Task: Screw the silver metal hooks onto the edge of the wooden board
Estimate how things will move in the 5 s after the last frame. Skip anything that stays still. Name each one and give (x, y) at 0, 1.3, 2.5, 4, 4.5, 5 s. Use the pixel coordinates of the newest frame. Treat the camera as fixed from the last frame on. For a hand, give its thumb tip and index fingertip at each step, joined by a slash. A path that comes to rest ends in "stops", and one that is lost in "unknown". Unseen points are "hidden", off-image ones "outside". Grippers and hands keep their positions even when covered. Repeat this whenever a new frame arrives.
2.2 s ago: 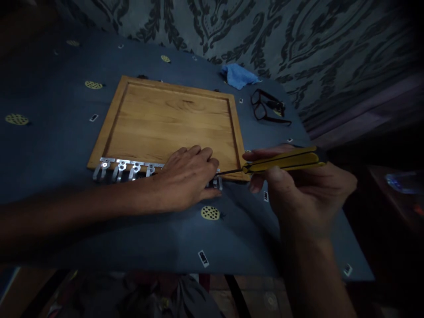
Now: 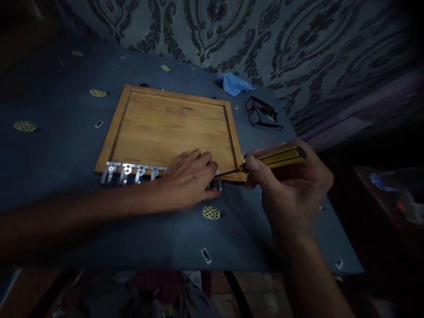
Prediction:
yellow and black screwdriver: (264, 163) (262, 171) (268, 152) (239, 155) hidden hidden
left hand: (216, 191)/(209, 174) (215, 192)/(208, 174) (288, 151)/(292, 166) (293, 113)/(310, 124) (311, 101)/(349, 97) (306, 84)/(311, 73)
right hand: (238, 157)/(253, 159) (253, 169)/(248, 156) (214, 194)/(216, 171) (339, 135)/(271, 104) (362, 96)/(315, 63) (368, 120)/(276, 80)

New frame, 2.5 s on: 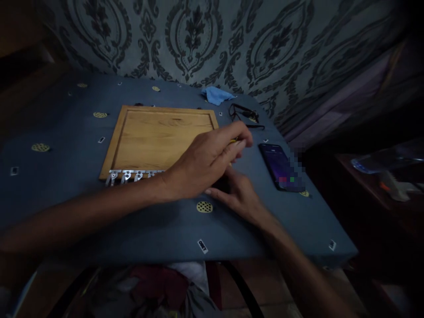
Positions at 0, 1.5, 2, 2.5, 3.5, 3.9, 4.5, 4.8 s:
yellow and black screwdriver: (232, 145) (216, 151) hidden hidden (230, 162) (226, 157) (242, 158) (239, 160)
left hand: (244, 142)/(250, 153) (245, 115)/(260, 121) (250, 106)/(281, 100) (249, 95)/(259, 86) (193, 193)/(190, 178) (192, 190)/(190, 176) (190, 187)/(189, 176) (188, 189)/(188, 177)
right hand: (202, 187)/(204, 169) (278, 127)/(236, 110) (283, 100)/(260, 78) (284, 115)/(231, 93) (219, 165)/(221, 162) (217, 155)/(224, 161) (235, 156)/(236, 159) (233, 156)/(235, 160)

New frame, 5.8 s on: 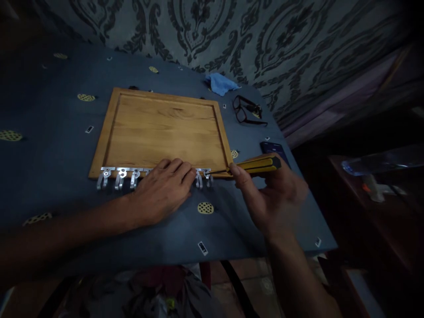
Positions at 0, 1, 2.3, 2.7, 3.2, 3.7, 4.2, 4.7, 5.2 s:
yellow and black screwdriver: (245, 167) (243, 162) (239, 164) (240, 170) (247, 168) (254, 146) (220, 158) (219, 164) (219, 164)
smartphone with purple screen: (278, 158) (278, 158) (278, 158) (278, 158) (278, 158) (278, 158) (278, 158) (283, 166) (269, 161)
left hand: (189, 187)/(191, 175) (189, 190)/(192, 174) (188, 188)/(191, 173) (206, 195)/(199, 174) (205, 186)/(201, 173) (204, 184)/(202, 172) (203, 184)/(201, 172) (213, 181)/(208, 176) (305, 134)/(277, 153)
right hand: (230, 162)/(240, 175) (228, 160)/(235, 165) (226, 158)/(232, 170) (231, 168)/(228, 159) (236, 166)/(233, 168) (260, 131)/(249, 139) (222, 151)/(224, 150) (274, 177)/(302, 168) (287, 173)/(281, 169)

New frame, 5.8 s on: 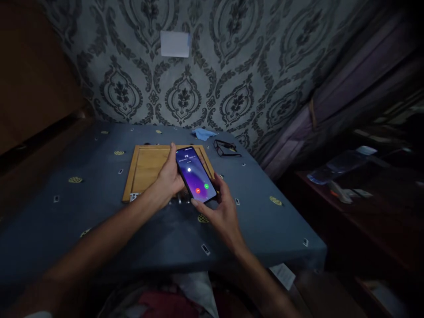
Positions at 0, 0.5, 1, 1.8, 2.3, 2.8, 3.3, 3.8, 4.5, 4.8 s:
yellow and black screwdriver: (208, 184) (208, 184) (203, 185) (226, 176) (221, 175) (216, 176) (214, 176) (217, 178) stops
smartphone with purple screen: (195, 175) (194, 161) (168, 163) stops
left hand: (174, 143)/(197, 151) (178, 137)/(200, 146) (163, 141)/(171, 149) (164, 152)/(161, 150) (171, 166)/(171, 160) (185, 179)/(183, 175) (191, 200)/(187, 194) (191, 200)/(186, 197) stops
right hand: (193, 197)/(213, 172) (196, 179)/(216, 153) (212, 188)/(208, 185) (230, 170)/(234, 173) (224, 171)/(225, 172) (213, 176)/(213, 171) (211, 178)/(208, 172) (211, 176)/(212, 178) (220, 170)/(218, 173) (217, 172)/(217, 175)

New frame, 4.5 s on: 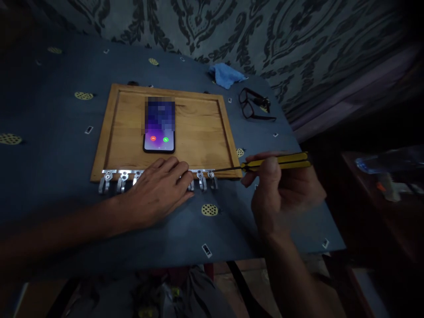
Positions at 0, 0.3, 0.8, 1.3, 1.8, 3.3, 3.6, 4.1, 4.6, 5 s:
yellow and black screwdriver: (261, 164) (254, 164) (244, 161) (303, 163) (266, 175) (252, 173) (267, 171) (255, 167) (248, 154) hidden
left hand: (193, 190)/(186, 180) (193, 190)/(186, 180) (192, 190)/(187, 181) (186, 189)/(185, 179) (171, 189)/(175, 187) (187, 249)/(181, 250) (187, 248)/(178, 250) (185, 249)/(179, 248) (196, 232)/(196, 233) (321, 125)/(321, 160)
right hand: (266, 154)/(255, 158) (255, 155)/(248, 158) (230, 155)/(235, 164) (310, 152)/(297, 148) (273, 164)/(262, 168) (241, 169)/(239, 167) (274, 164)/(264, 163) (249, 159)/(248, 162) (230, 159)/(231, 154) (228, 167)/(234, 180)

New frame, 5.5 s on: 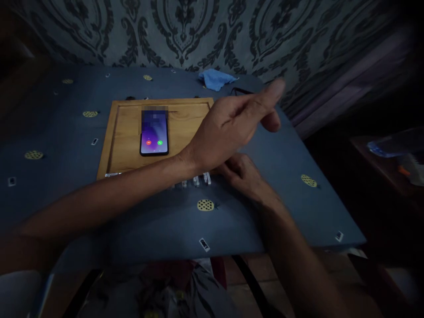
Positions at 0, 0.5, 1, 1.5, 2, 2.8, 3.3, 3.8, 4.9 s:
left hand: (280, 82)/(269, 135) (259, 61)/(266, 123) (269, 80)/(258, 140) (296, 67)/(262, 141) (282, 112)/(288, 133) (307, 128)/(297, 159) (283, 53)/(275, 108) (283, 82)/(268, 124) (302, 86)/(282, 136)
right hand: (209, 162)/(209, 168) (210, 162)/(202, 162) (208, 162)/(205, 166) (209, 163)/(219, 175) (210, 164)/(217, 175) (212, 164)/(210, 167) (208, 163)/(204, 164) (209, 164)/(205, 167) (208, 162)/(206, 170)

